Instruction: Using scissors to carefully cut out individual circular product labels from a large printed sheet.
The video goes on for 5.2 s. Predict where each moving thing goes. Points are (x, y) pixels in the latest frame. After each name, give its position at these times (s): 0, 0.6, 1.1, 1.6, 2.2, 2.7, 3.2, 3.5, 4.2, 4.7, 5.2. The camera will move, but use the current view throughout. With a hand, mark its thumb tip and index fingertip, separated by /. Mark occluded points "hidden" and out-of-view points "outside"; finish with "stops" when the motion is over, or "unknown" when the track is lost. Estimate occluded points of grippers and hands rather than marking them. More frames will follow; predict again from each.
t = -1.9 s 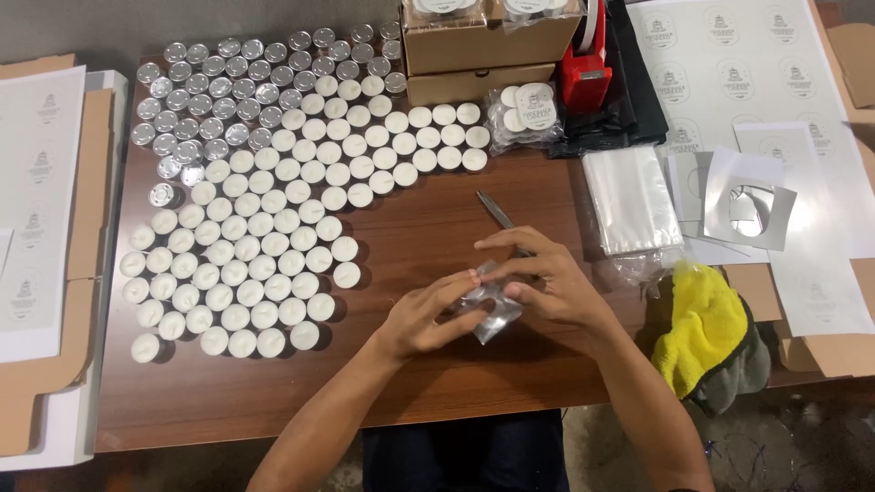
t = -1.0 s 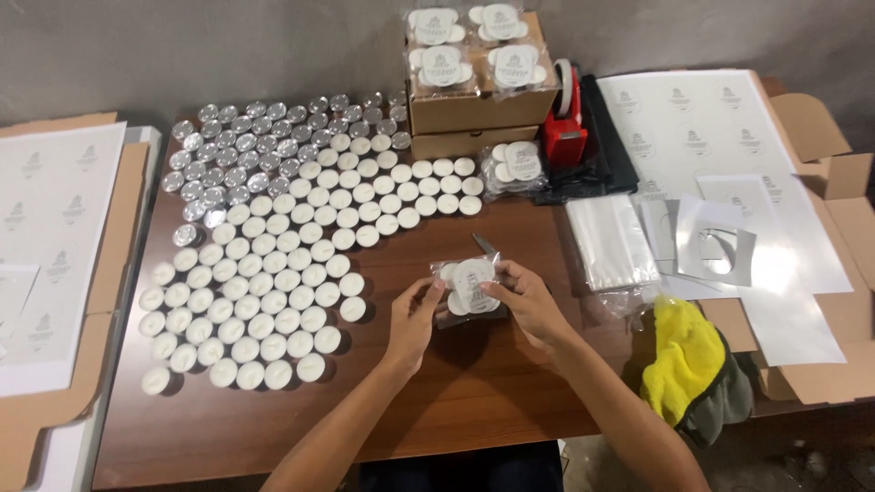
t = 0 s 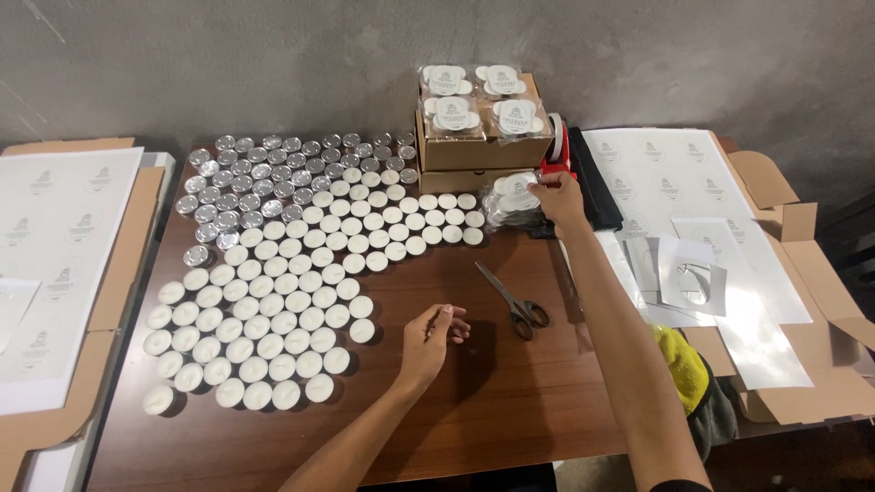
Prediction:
strip of printed labels: (741, 306) (741, 306) (741, 306) (741, 306) (741, 306) (739, 295) (749, 296) (788, 270) (442, 294) (407, 278) (405, 274)
black-handled scissors: (513, 302) (513, 302) (513, 302) (513, 302) (513, 302) (513, 302) (513, 302) (513, 302) (517, 308) (520, 312) (537, 331)
left hand: (448, 308)/(465, 314) (448, 307)/(464, 315) (449, 308)/(465, 314) (447, 308)/(464, 315) (442, 309)/(460, 316) (444, 307)/(461, 317) (442, 307)/(459, 316) (443, 309)/(460, 316) (448, 309)/(440, 284) (417, 303)/(422, 291) (413, 300)/(413, 285)
right hand: (530, 184)/(542, 179) (488, 218)/(511, 192) (483, 218)/(510, 187) (488, 301)/(509, 276) (580, 322)/(584, 320) (739, 330)/(787, 330) (785, 339)/(800, 331) (826, 316)/(836, 298) (506, 271)/(507, 256) (525, 332)/(542, 320) (543, 349)/(544, 346)

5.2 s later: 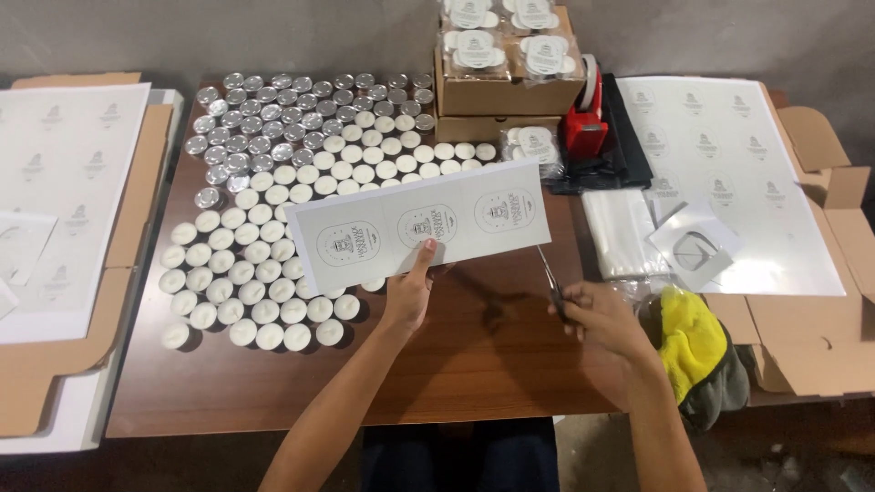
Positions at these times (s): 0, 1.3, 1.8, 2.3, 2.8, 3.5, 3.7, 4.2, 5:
strip of printed labels: (420, 225) (428, 235) (435, 239) (441, 241) (444, 248) (448, 252) (449, 253) (452, 257) (444, 260)
black-handled scissors: (554, 288) (490, 314) (493, 307) (496, 299) (499, 296) (502, 290) (503, 286) (510, 281) (512, 278)
left hand: (427, 252)/(427, 237) (441, 265)/(438, 256) (448, 277)/(444, 268) (455, 280)/(449, 269) (459, 285)/(452, 273) (466, 291)/(457, 276) (468, 294)/(459, 277) (471, 298)/(462, 280) (469, 307)/(459, 291)
right hand: (558, 307)/(560, 305) (475, 337)/(487, 335) (474, 327)/(486, 331) (477, 320)/(490, 325) (476, 316)/(489, 327) (479, 308)/(493, 321) (479, 303)/(494, 319) (481, 294)/(496, 313) (485, 294)/(500, 311)

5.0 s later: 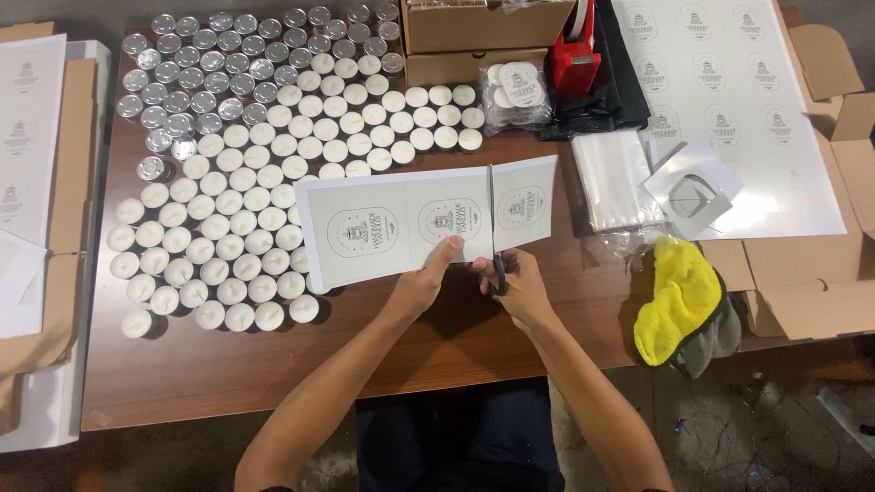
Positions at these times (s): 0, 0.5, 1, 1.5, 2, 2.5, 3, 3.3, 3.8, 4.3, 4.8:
strip of printed labels: (421, 221) (390, 222) (370, 211) (361, 206) (366, 205) (392, 199) (419, 197) (541, 119) (768, 161) (750, 179) (750, 179)
black-handled scissors: (495, 236) (498, 235) (515, 261) (481, 280) stops
left hand: (452, 270)/(441, 252) (445, 254)/(434, 248) (427, 237)/(421, 227) (425, 220)/(417, 211) (431, 220)/(419, 209) (449, 241)/(429, 239) (460, 233)/(448, 211) (427, 216)/(447, 199) (442, 222)/(451, 210) (429, 218)/(442, 208) (426, 217)/(437, 208)
right hand: (467, 255)/(485, 272) (470, 253)/(487, 273) (515, 297)/(533, 294) (496, 306)/(508, 305) (518, 245)/(519, 176) (511, 191)/(502, 163) (490, 196)/(491, 183) (603, 179)/(623, 158) (800, 218)/(825, 212) (600, 203)/(636, 165) (502, 252)/(533, 181)

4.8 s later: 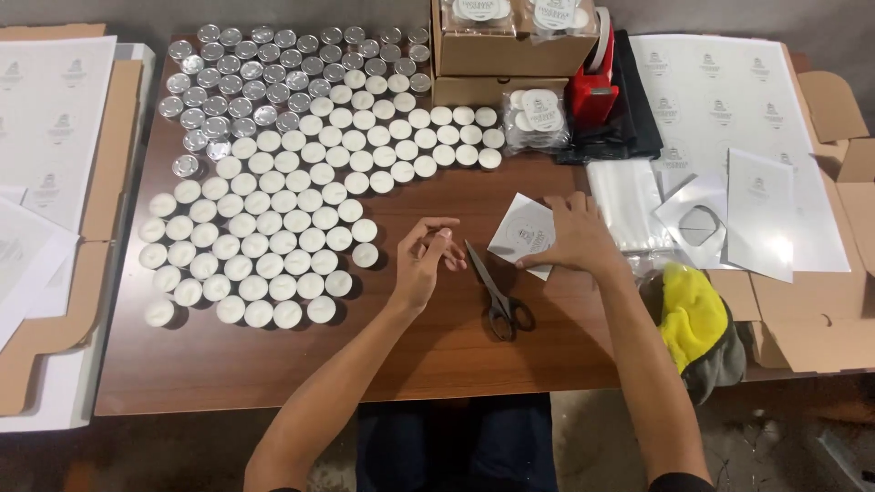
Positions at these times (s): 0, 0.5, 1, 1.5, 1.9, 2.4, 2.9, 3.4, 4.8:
black-handled scissors: (496, 295) (496, 295) (496, 295) (498, 300) (518, 300) (532, 255) (493, 255) stops
single square printed label: (525, 235) (515, 219) (450, 207) (425, 212) (425, 205) (433, 207) (440, 203) (449, 201) (462, 210)
left hand: (447, 231)/(457, 223) (441, 227)/(446, 218) (444, 216)/(440, 213) (431, 224)/(432, 211) (432, 219)/(424, 201) (445, 218)/(434, 208) (452, 221)/(447, 225) (458, 222)/(450, 235) (469, 233)/(456, 247)
right hand: (516, 270)/(548, 203) (551, 211)/(554, 180) (506, 243)/(522, 230) (510, 330)/(523, 319) (530, 324)/(544, 317) (524, 282)/(520, 273) (482, 272)/(494, 285) stops

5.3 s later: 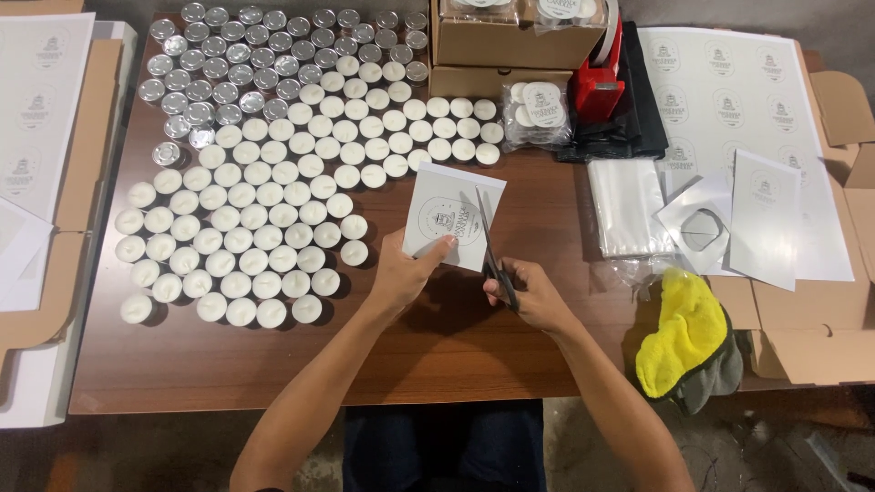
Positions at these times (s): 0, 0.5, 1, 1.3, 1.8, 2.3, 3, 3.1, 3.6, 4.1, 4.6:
left hand: (465, 232)/(451, 246) (470, 236)/(449, 247) (472, 247)/(451, 253) (464, 244)/(449, 247) (463, 242)/(447, 217) stops
right hand: (476, 280)/(489, 293) (480, 283)/(495, 292) (484, 284)/(497, 292) (483, 287)/(500, 295) (464, 287)/(481, 291) (467, 294)/(482, 297) stops

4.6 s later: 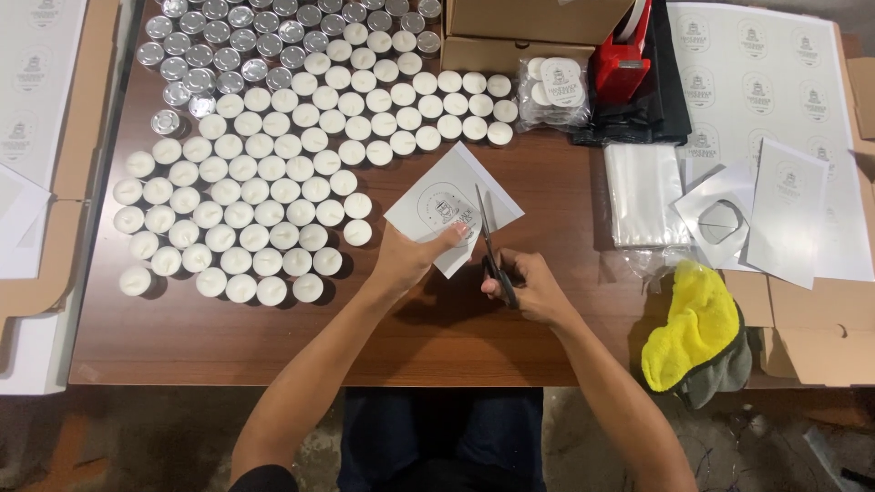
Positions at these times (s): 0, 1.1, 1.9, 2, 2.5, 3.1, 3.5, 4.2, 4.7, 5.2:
black-handled scissors: (489, 250) (496, 235) (489, 242) (489, 242) (491, 241) (492, 240) (493, 239) (496, 237) stops
single square printed label: (453, 209) (470, 182) (458, 188) (458, 187) (460, 189) (464, 192) (466, 196) (471, 198) (477, 202) (475, 207)
left hand: (473, 231)/(458, 203) (485, 202)/(476, 198) (472, 209)/(470, 208) (472, 210)/(470, 208) (474, 211)/(471, 215) (478, 220)/(475, 220) (479, 221)/(475, 221) (486, 227)/(481, 227) (492, 229)/(486, 231) (486, 234)/(481, 237)
right hand: (477, 285)/(491, 287) (477, 262)/(492, 272) (473, 273)/(491, 279) (474, 273)/(491, 280) (473, 271)/(492, 279) (474, 268)/(492, 278) (475, 264)/(490, 275) stops

